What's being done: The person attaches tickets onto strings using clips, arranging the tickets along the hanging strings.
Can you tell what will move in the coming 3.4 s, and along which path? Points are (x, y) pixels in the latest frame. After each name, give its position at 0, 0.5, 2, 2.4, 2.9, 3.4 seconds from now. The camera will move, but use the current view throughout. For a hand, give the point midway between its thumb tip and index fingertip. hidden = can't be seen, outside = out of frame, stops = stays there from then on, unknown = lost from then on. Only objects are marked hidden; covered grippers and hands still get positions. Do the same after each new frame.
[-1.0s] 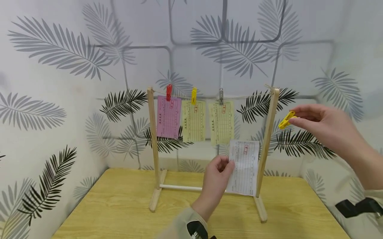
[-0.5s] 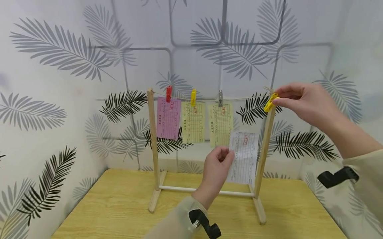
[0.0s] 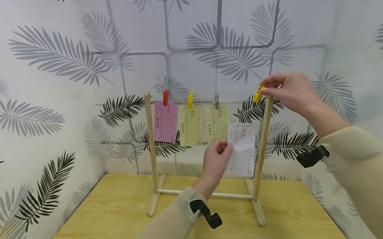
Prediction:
white paper ticket: (242, 150) (243, 142) (248, 133) stops
yellow clip: (259, 94) (255, 92) (251, 100) stops
left hand: (230, 143) (231, 137) (236, 128) stops
right hand: (255, 92) (251, 89) (247, 96) stops

